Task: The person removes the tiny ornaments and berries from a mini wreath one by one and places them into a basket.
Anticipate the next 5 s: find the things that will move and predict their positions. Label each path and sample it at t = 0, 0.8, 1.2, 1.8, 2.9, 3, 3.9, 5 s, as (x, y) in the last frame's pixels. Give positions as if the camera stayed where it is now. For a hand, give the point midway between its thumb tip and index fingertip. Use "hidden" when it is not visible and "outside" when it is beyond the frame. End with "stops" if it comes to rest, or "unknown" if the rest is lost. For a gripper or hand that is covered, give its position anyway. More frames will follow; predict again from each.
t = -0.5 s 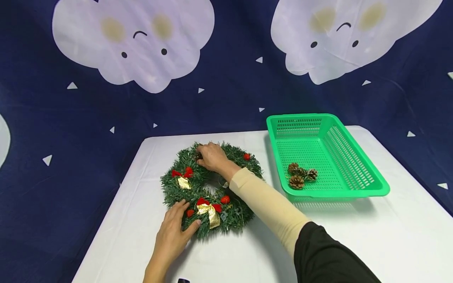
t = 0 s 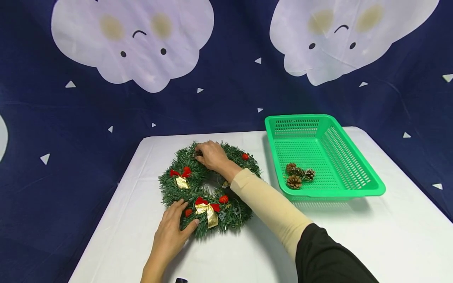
small brown pine cone: (199, 153) (200, 151) (202, 151) (207, 150) (228, 147) (232, 147) (266, 146) (288, 157)
right hand: (196, 154) (195, 152) (196, 152) (199, 150) (228, 145) (231, 144) (266, 143) (288, 152)

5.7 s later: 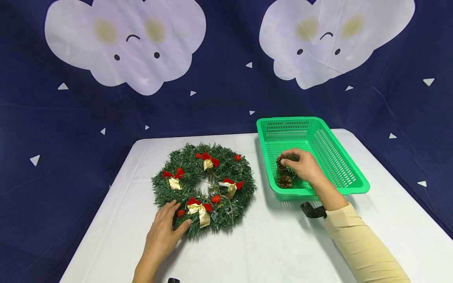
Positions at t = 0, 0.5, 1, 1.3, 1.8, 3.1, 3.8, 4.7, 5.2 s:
small brown pine cone: (282, 162) (276, 170) stops
right hand: (282, 158) (283, 155) (283, 151) (274, 154) (256, 165) (224, 188) (217, 194) (213, 198) (213, 199)

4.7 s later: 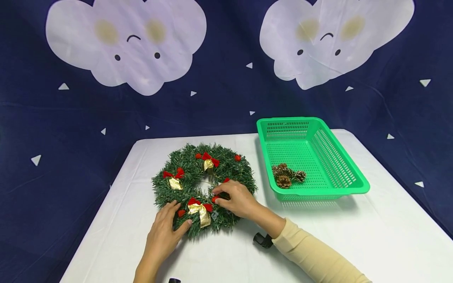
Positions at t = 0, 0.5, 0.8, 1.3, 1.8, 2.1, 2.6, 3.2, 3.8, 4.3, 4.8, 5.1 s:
red berry ornament: (214, 200) (215, 199) (216, 200) (216, 199) (218, 195) (218, 194) (220, 189) (232, 177) (247, 167) (259, 162) (269, 160) (271, 160)
right hand: (214, 198) (213, 199) (213, 200) (213, 200) (214, 197) (215, 196) (218, 190) (229, 178) (246, 167) (257, 163) (266, 160) (269, 160)

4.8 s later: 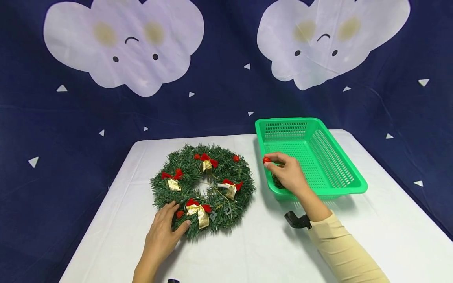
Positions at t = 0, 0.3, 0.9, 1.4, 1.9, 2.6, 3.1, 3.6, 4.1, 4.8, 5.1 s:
red berry ornament: (267, 160) (269, 160) (275, 159) (278, 160) (282, 161) (287, 162) (276, 179) stops
right hand: (265, 160) (268, 160) (273, 159) (276, 160) (281, 161) (286, 162) (285, 160) (279, 158) (266, 158) (251, 156) (248, 155)

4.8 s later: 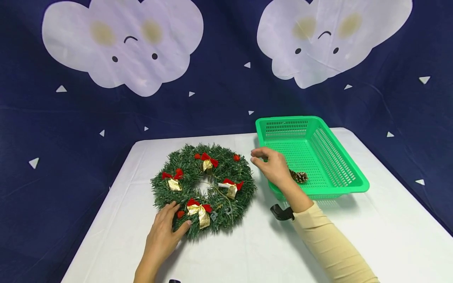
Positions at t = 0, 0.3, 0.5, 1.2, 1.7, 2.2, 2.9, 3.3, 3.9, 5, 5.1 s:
right hand: (252, 156) (249, 155) (244, 155) (237, 156) (240, 153) (239, 153) (237, 155) (237, 156) (238, 155) (236, 147) (237, 147)

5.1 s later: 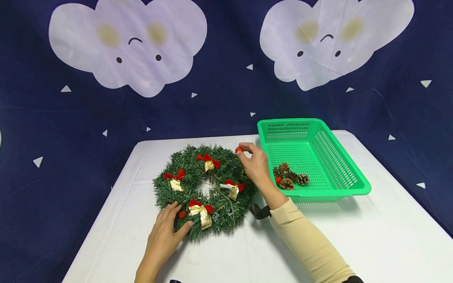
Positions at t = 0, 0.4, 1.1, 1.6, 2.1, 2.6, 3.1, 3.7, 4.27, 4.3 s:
red berry ornament: (239, 150) (244, 152) (260, 153) (265, 158) (275, 162) (283, 165) (286, 167) hidden hidden hidden
right hand: (239, 148) (243, 150) (259, 151) (265, 156) (276, 161) (282, 164) (285, 166) (288, 165) (277, 163) (275, 163)

